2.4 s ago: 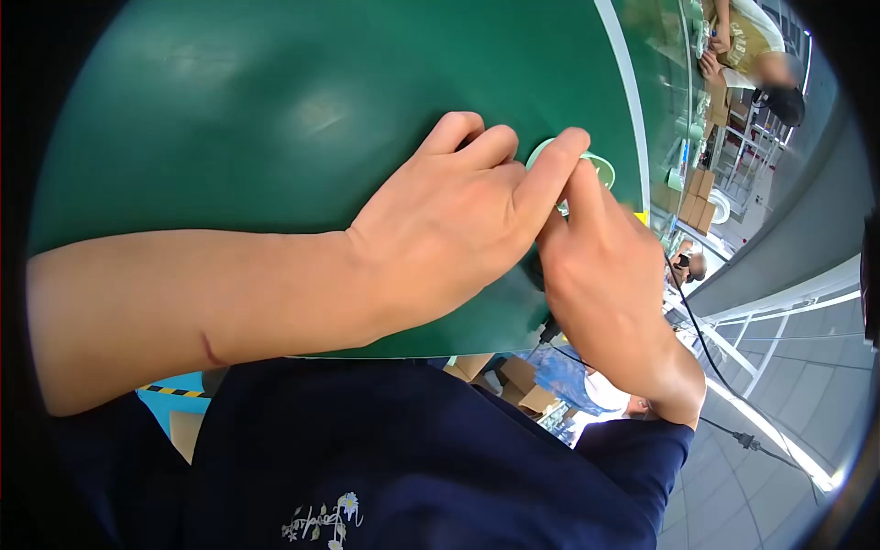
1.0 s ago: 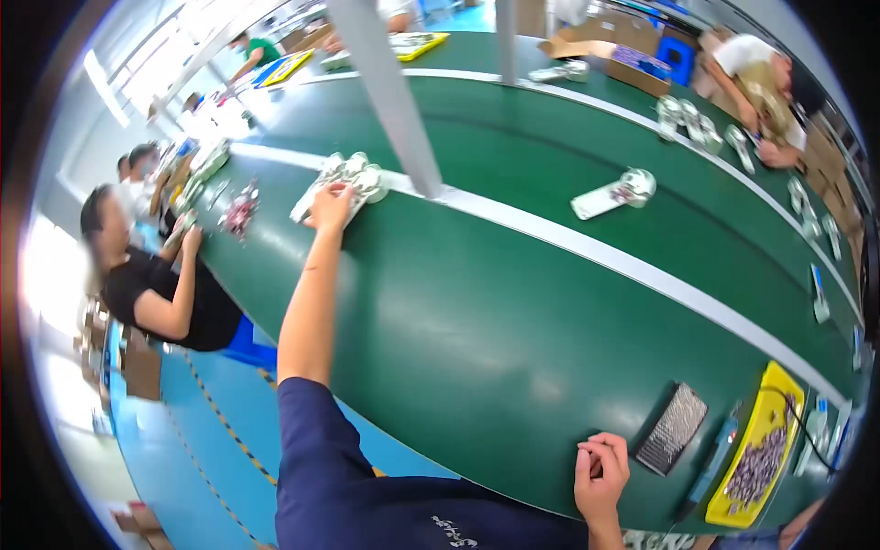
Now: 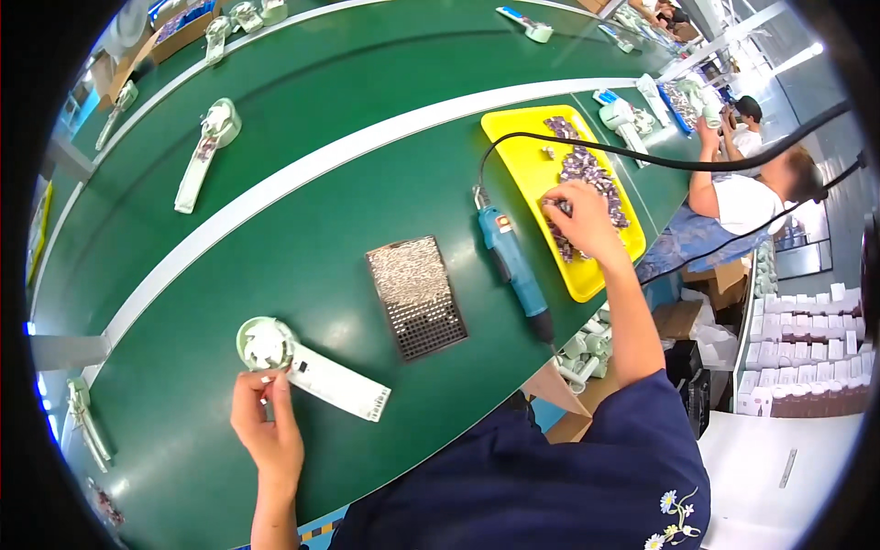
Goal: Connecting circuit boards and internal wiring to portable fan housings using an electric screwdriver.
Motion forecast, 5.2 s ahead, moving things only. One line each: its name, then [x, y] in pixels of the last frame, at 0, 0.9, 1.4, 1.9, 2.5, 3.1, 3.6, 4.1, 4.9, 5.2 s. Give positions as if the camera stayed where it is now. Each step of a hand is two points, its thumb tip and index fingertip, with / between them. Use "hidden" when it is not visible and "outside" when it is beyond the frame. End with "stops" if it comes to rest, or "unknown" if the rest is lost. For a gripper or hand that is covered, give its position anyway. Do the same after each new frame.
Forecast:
pale green portable fan housing: [303, 367] [333, 369] [337, 369] [334, 364] [334, 363] [337, 364] [334, 364] [334, 363] [326, 364] [322, 366]
teal electric screwdriver: [513, 269] [513, 269] [513, 269] [513, 269] [513, 269] [513, 269] [513, 269] [513, 269] [607, 252] [550, 309]
left hand: [277, 378]/[277, 381] [320, 377]/[312, 370] [322, 379]/[314, 371] [318, 381]/[318, 372] [309, 379]/[309, 366] [311, 379]/[311, 366] [314, 382]/[314, 372] [326, 387]/[322, 373] [331, 388]/[324, 379] [327, 391]/[318, 379]
right hand: [550, 210]/[551, 197] [358, 396]/[333, 374] [366, 391]/[343, 369] [357, 378]/[335, 359] [361, 381]/[343, 363] [365, 377]/[348, 360] [360, 383]/[341, 364] [357, 379]/[338, 364] [646, 244]/[599, 211] [626, 394]/[572, 247]

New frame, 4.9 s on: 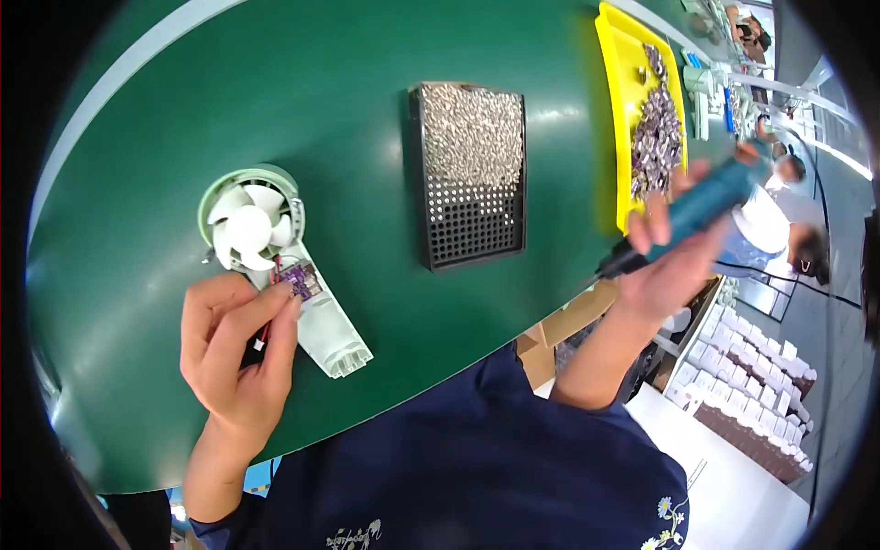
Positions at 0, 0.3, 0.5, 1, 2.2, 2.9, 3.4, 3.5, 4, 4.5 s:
pale green portable fan housing: [282, 265] [276, 268] [276, 270] [278, 270] [306, 259] [314, 256] [296, 249] [296, 255] [291, 267] [296, 265]
teal electric screwdriver: [692, 213] [687, 279] [676, 273] [670, 277] [522, 444] [633, 166] [530, 220] stops
small purple circuit board: [298, 280] [294, 283] [295, 284] [297, 283] [318, 274] [323, 269] hidden hidden hidden hidden
left hand: [286, 302]/[277, 291] [279, 306]/[269, 293] [282, 308]/[271, 295] [277, 306]/[271, 296] [309, 296]/[298, 284] [314, 291]/[301, 258] [307, 304]/[287, 260] [311, 307]/[277, 255] [301, 316]/[278, 302] [298, 299]/[280, 287]
right hand: [742, 231]/[699, 166] [731, 412]/[790, 244] [719, 406]/[773, 217] [699, 426]/[779, 228] outside [624, 148]/[620, 142] [329, 303]/[286, 306] [331, 303]/[291, 304] [324, 291]/[304, 285] [324, 269]/[296, 262]

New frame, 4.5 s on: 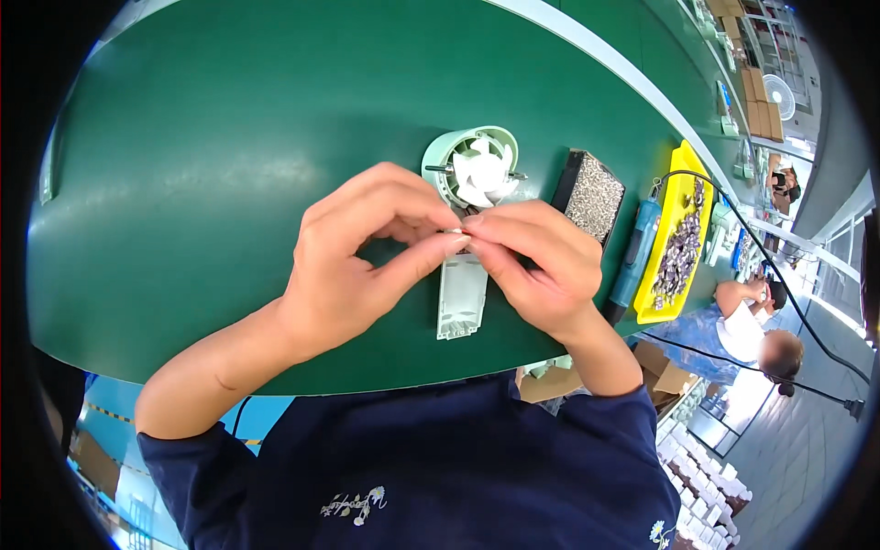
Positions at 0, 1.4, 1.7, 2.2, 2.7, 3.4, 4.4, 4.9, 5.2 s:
pale green portable fan housing: [466, 217] [520, 218] [529, 210] [536, 205] [514, 209] [516, 224] [535, 204] [532, 198] [528, 195]
left hand: [447, 245]/[452, 225] [450, 248]/[455, 238] [456, 242]/[456, 233] [450, 244]/[450, 231] [475, 244]/[472, 229] [457, 271]/[474, 192] [459, 257]/[482, 186] [452, 252]/[474, 184] [448, 251]/[466, 180]
right hand: [474, 234]/[474, 215] [536, 248]/[512, 235] [537, 242]/[512, 226] [529, 243]/[511, 238] [505, 254]/[497, 210] [515, 247]/[507, 235] [514, 250]/[499, 238] [506, 255]/[493, 239] [494, 255]/[482, 237]

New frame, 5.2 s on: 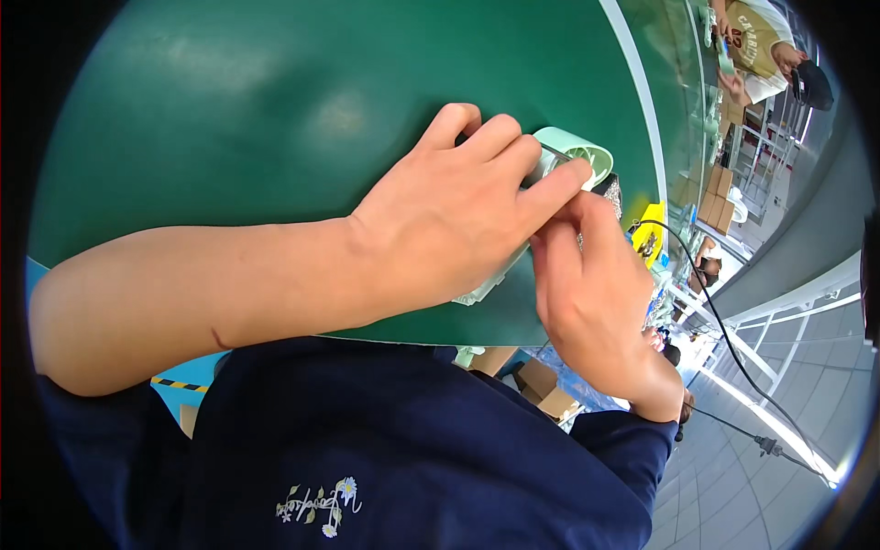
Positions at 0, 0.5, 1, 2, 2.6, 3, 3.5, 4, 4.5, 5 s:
pale green portable fan housing: [547, 198] [550, 195] [552, 200] outside [670, 16] stops
pale green portable fan housing: hidden hidden hidden hidden hidden [420, 13] [522, 207] stops
small purple circuit board: hidden hidden hidden hidden hidden hidden [546, 253] [508, 227] stops
left hand: [501, 217]/[571, 169] [504, 216]/[572, 166] [506, 217]/[571, 172] outside unknown
right hand: [546, 237]/[550, 218] [556, 235]/[559, 217] [553, 232]/[561, 217] [502, 189]/[503, 167] [612, 284]/[616, 282] [618, 245]/[629, 239] [521, 271]/[565, 246] [490, 244]/[527, 218] [502, 240]/[530, 215] [504, 241]/[527, 217]

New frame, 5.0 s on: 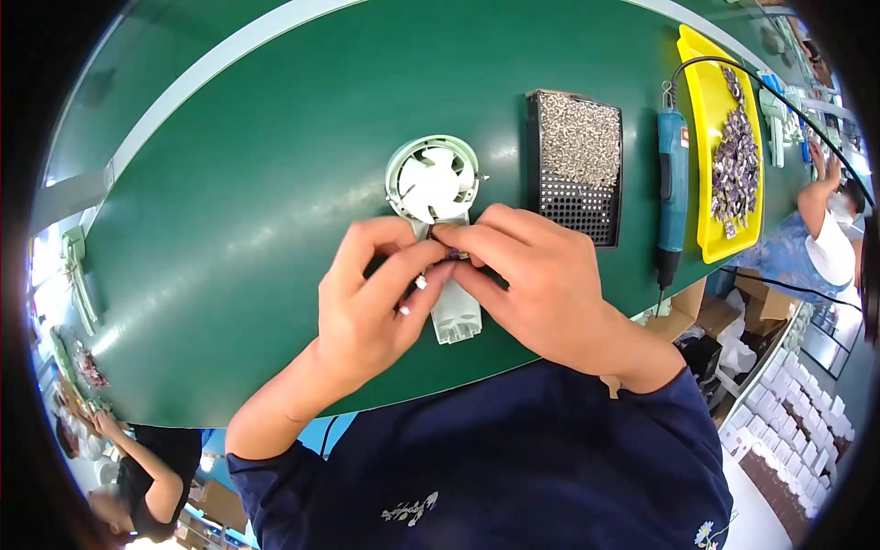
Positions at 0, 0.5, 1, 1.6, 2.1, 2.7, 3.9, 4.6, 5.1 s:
pale green portable fan housing: [443, 231] [416, 234] [419, 232] [417, 232] [421, 231] [445, 227] [444, 237] [448, 221] [446, 235]
teal electric screwdriver: [672, 192] [656, 174] [787, 239] [756, 272] [755, 276] [710, 351] [710, 174] [639, 199] [639, 199]
small purple circuit board: [452, 254] [427, 245] [431, 247] [428, 247] [432, 245] [453, 242] [453, 242] [444, 252] [438, 260]
left hand: [434, 265]/[435, 247] [407, 267]/[412, 250] [411, 263]/[414, 249] [411, 263]/[413, 246] [413, 260]/[417, 246] [430, 257]/[432, 241] [442, 255]/[439, 234] [450, 261]/[441, 227] [449, 263]/[436, 238]
right hand: [459, 266]/[452, 234] [655, 208]/[677, 195] [835, 332]/[820, 177] [776, 363]/[783, 227] [767, 375]/[780, 234] [723, 502]/[796, 359] [705, 171]/[698, 168] [454, 262]/[442, 250] [481, 244]/[448, 221]

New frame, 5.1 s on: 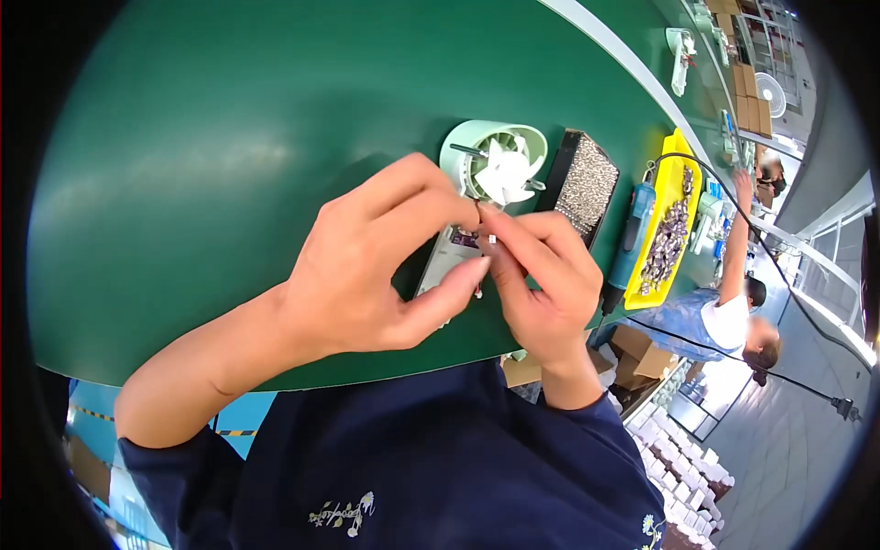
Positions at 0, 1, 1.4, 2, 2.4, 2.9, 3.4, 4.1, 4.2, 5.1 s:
left hand: [467, 244]/[482, 215] [448, 239]/[461, 210] [450, 249]/[453, 239] [442, 256]/[467, 216] [448, 254]/[451, 225] [455, 254]/[462, 218] [440, 256]/[446, 225] [440, 257]/[446, 229] [440, 258]/[447, 229] [447, 251]/[456, 210]
right hand: [486, 237]/[484, 203] [490, 240]/[491, 228] [478, 258]/[482, 245] [502, 242]/[507, 235] [492, 240]/[492, 225] [533, 277]/[541, 210] [506, 277]/[496, 266] [515, 250]/[510, 233] [518, 251]/[515, 239] [526, 243]/[529, 239]

